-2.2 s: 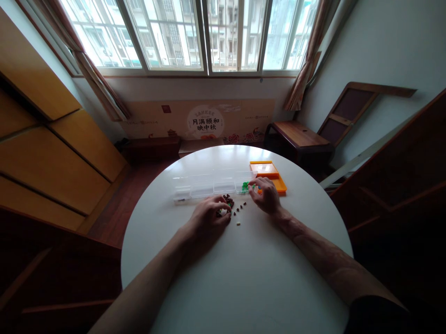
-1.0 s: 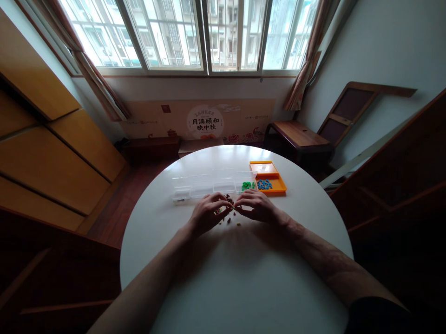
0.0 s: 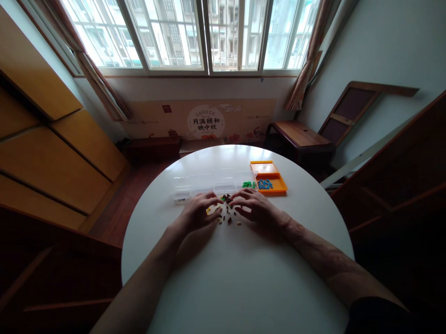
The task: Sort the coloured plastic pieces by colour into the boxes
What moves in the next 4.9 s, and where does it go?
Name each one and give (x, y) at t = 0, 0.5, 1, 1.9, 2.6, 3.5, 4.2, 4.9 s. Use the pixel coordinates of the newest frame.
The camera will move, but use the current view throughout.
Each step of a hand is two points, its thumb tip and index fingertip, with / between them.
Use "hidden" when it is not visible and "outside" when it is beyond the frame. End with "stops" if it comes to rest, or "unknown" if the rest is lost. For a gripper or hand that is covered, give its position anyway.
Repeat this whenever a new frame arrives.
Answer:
small green plastic piece: hidden (231, 204) (231, 204) (248, 186) hidden hidden hidden hidden
small green plastic piece: hidden hidden hidden hidden (231, 208) (232, 207) (244, 187) hidden
left hand: (220, 210)/(223, 206) (224, 212)/(229, 210) (223, 211)/(229, 208) (222, 208)/(223, 209) (229, 209)/(227, 210) (230, 210)/(229, 209) (225, 208)/(222, 211) (223, 208)/(221, 210)
right hand: (237, 209)/(231, 208) (236, 210)/(231, 208) (237, 208)/(235, 211) (248, 186)/(248, 186) (236, 209)/(235, 210) (236, 210)/(234, 211) (247, 190)/(246, 190) (246, 192)/(245, 193)

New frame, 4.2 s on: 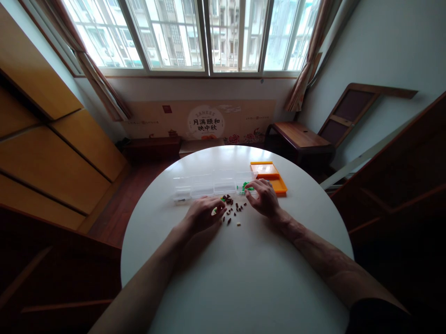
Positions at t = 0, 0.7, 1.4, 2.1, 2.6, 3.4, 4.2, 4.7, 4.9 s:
small green plastic piece: (224, 199) (224, 199) (224, 199) (224, 199) (224, 203) (232, 207) (233, 207) (239, 197) (246, 189)
left hand: (225, 208)/(222, 211) (223, 208)/(221, 210) (223, 209)/(222, 210) (220, 205)/(223, 202) (221, 208)/(224, 207) (230, 211)/(230, 210) (231, 211)/(231, 212) (228, 209)/(226, 210) (224, 209)/(222, 211)
right hand: (247, 190)/(246, 191) (246, 193)/(245, 194) (246, 194)/(244, 195) (240, 202)/(238, 203) (240, 202)/(238, 204) (235, 210)/(235, 209) (236, 210)/(234, 212) (241, 199)/(240, 201) (248, 189)/(248, 191)

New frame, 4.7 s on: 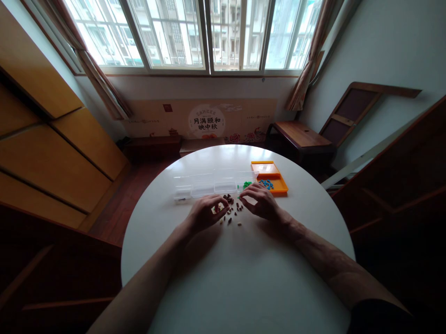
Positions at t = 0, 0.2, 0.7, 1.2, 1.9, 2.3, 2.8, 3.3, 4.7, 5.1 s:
small green plastic piece: (239, 197) (247, 188) hidden hidden hidden hidden hidden hidden hidden hidden
small brown plastic piece: hidden hidden hidden hidden hidden hidden hidden (238, 205) (234, 203) (221, 193)
left hand: (228, 208)/(227, 210) (224, 209)/(223, 211) (228, 219)/(227, 215) (226, 213)/(226, 212) (230, 215)/(229, 214) (228, 211)/(229, 212) (224, 203)/(224, 205) (223, 201)/(223, 203) (234, 206)/(234, 207) (220, 194)/(220, 195)
right hand: (241, 199)/(241, 200) (248, 188)/(249, 191) (247, 191)/(247, 193) (245, 195)/(243, 197) (238, 208)/(237, 209) (238, 208)/(237, 210) (238, 207)/(237, 207) (239, 207)/(238, 207) (237, 208)/(233, 204) (241, 205)/(238, 204)

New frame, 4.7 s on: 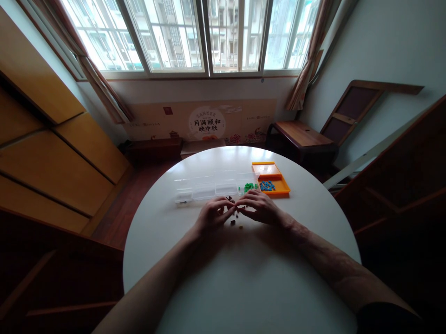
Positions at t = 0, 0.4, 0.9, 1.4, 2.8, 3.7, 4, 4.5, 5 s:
small brown plastic piece: (236, 206) (222, 196) (206, 191) hidden hidden (204, 194) stops
small brown plastic piece: hidden (247, 206) (247, 206) (248, 205) (205, 190) hidden hidden hidden hidden
small brown plastic piece: hidden hidden (243, 209) (243, 209) (242, 209) (238, 207) (236, 208) (219, 196) (208, 191)
left hand: (236, 209)/(236, 210) (222, 197)/(222, 198) (205, 191)/(205, 193) (203, 192)/(203, 195) (203, 192)/(204, 193) (232, 208)/(232, 208) (236, 210)/(237, 211) (218, 198)/(219, 198) (208, 192)/(208, 192)
right hand: (239, 211)/(235, 208) (242, 208)/(240, 207) (249, 208)/(245, 207) (249, 205)/(248, 208) (245, 211)/(243, 210) (241, 210)/(239, 209) (239, 211)/(238, 210) (248, 209)/(248, 209) (245, 209)/(245, 210)

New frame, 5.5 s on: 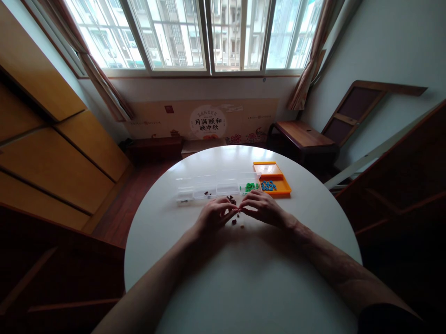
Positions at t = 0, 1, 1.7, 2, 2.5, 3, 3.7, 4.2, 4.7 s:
small brown plastic piece: (238, 208) (214, 190) hidden hidden hidden hidden hidden hidden hidden
small brown plastic piece: (239, 211) (240, 211) (239, 207) (238, 206) (237, 206) (213, 192) hidden hidden hidden
small brown plastic piece: hidden hidden hidden hidden hidden hidden (239, 204) (237, 206) (224, 198)
left hand: (238, 211)/(238, 212) (213, 191)/(213, 192) (234, 207)/(234, 208) (238, 211)/(239, 211) (238, 210)/(238, 210) (212, 193)/(213, 193) (215, 195)/(215, 194) (236, 211)/(236, 210) (223, 200)/(223, 202)

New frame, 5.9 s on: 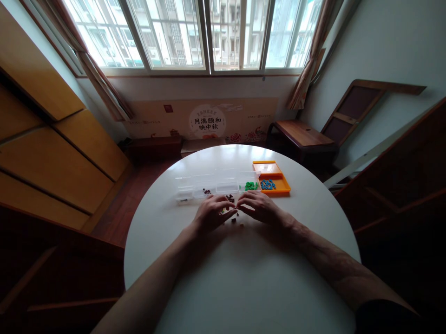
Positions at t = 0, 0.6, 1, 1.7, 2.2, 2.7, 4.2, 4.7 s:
small brown plastic piece: (236, 206) (212, 188) hidden hidden hidden hidden hidden hidden
small green plastic piece: hidden hidden hidden (217, 208) (222, 201) (237, 204) (248, 187) hidden
left hand: (235, 211)/(234, 210) (212, 191)/(212, 192) (213, 196)/(212, 198) (216, 211)/(216, 212) (222, 204)/(221, 206) (238, 206)/(235, 209) (221, 213)/(220, 213) (223, 212)/(222, 214)
right hand: (239, 208)/(238, 209) (238, 215)/(232, 212) (239, 213)/(236, 214) (239, 213)/(236, 214) (239, 212)/(238, 210) (239, 208)/(238, 206) (252, 192)/(249, 191) (251, 193)/(248, 191)

